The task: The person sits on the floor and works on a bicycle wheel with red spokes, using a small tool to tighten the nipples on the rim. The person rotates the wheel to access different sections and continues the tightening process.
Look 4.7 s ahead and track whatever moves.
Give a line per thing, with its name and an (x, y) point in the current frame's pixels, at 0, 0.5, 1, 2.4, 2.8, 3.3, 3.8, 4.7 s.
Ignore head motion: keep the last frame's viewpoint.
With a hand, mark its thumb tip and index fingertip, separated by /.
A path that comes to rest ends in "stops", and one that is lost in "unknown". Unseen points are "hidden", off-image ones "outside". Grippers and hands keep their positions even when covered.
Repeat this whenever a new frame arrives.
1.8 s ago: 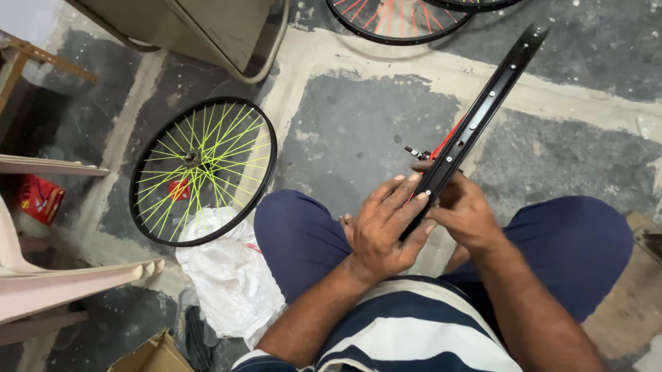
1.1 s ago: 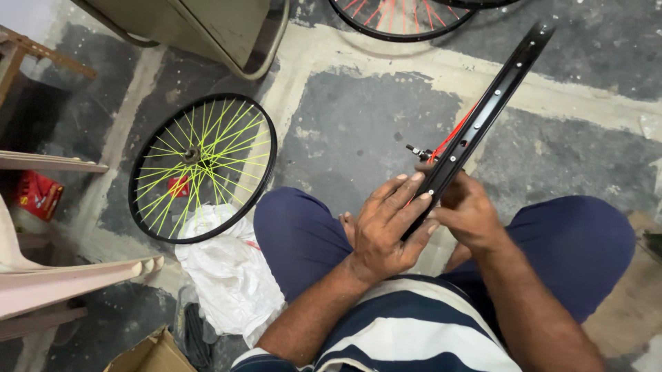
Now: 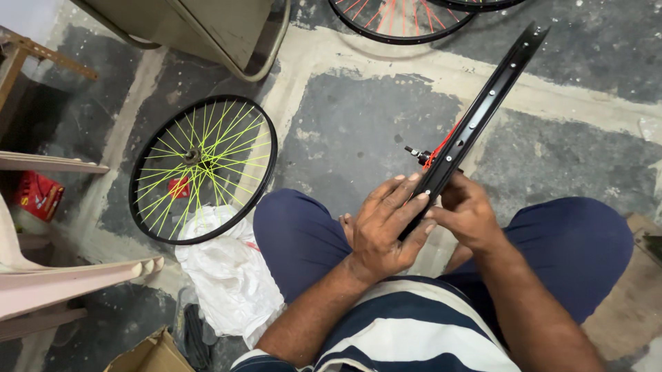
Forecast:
black bicycle wheel with red spokes: (462, 142) (469, 145) (469, 143) (462, 179) (450, 155) (446, 149) stops
small metal spoke wrench: (439, 202) (447, 201) hidden (473, 184) (437, 178) (434, 187) (436, 192) (442, 189)
left hand: (433, 223)/(424, 194) (437, 226)/(430, 198) (438, 224)/(432, 193) (434, 231)/(435, 181) (418, 225)/(402, 163) (422, 230)/(381, 161) (426, 232)/(383, 162) (429, 234)/(389, 163)
right hand: (429, 208)/(427, 181) (447, 187)/(438, 178) (452, 200)/(451, 185) (467, 201)/(479, 187) (445, 177)/(439, 171) (414, 188)/(426, 174) (427, 200)/(431, 169) (421, 195)/(423, 166)

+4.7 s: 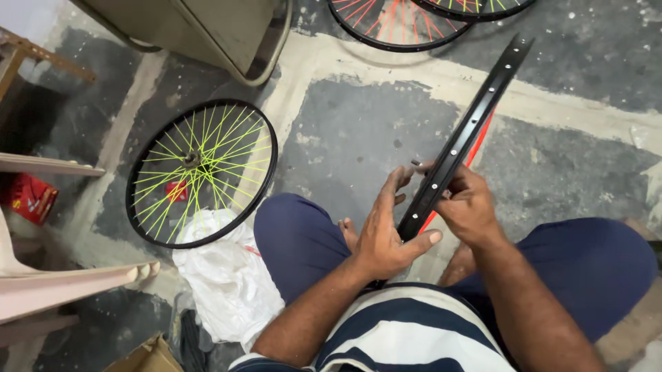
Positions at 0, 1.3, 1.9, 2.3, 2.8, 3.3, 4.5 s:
black bicycle wheel with red spokes: (456, 155) (456, 155) (458, 159) (460, 161) (457, 172) (450, 156) (448, 156)
small metal spoke wrench: (446, 194) (446, 194) (450, 195) (452, 194) (427, 215) (431, 195) (426, 202)
left hand: (435, 238)/(396, 169) (436, 239)/(397, 169) (435, 241)/(398, 172) (439, 240)/(406, 166) (462, 199)/(455, 123) (425, 234)/(403, 166) (425, 236)/(387, 164)
right hand: (426, 200)/(428, 172) (428, 202)/(433, 173) (431, 197)/(445, 182) (459, 195)/(457, 182) (437, 219)/(435, 201) (438, 194)/(433, 188) (425, 212)/(430, 195)

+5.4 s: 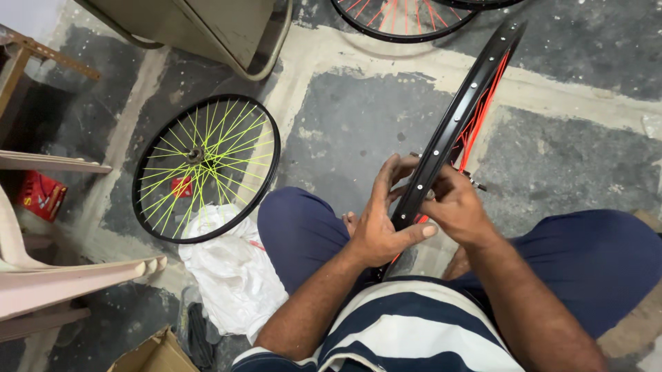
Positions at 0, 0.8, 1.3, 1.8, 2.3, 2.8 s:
small metal spoke wrench: (429, 194) (433, 190) (431, 194) (440, 181) (436, 192) (434, 191)
left hand: (430, 231)/(393, 157) (430, 231)/(392, 157) (436, 212)/(398, 136) (424, 224)/(409, 160) (428, 233)/(390, 162) (430, 233)/(386, 160)
right hand: (418, 207)/(413, 177) (435, 203)/(439, 182) (443, 191)/(436, 180) (447, 191)/(451, 176) (417, 195)/(424, 171) (429, 208)/(429, 175)

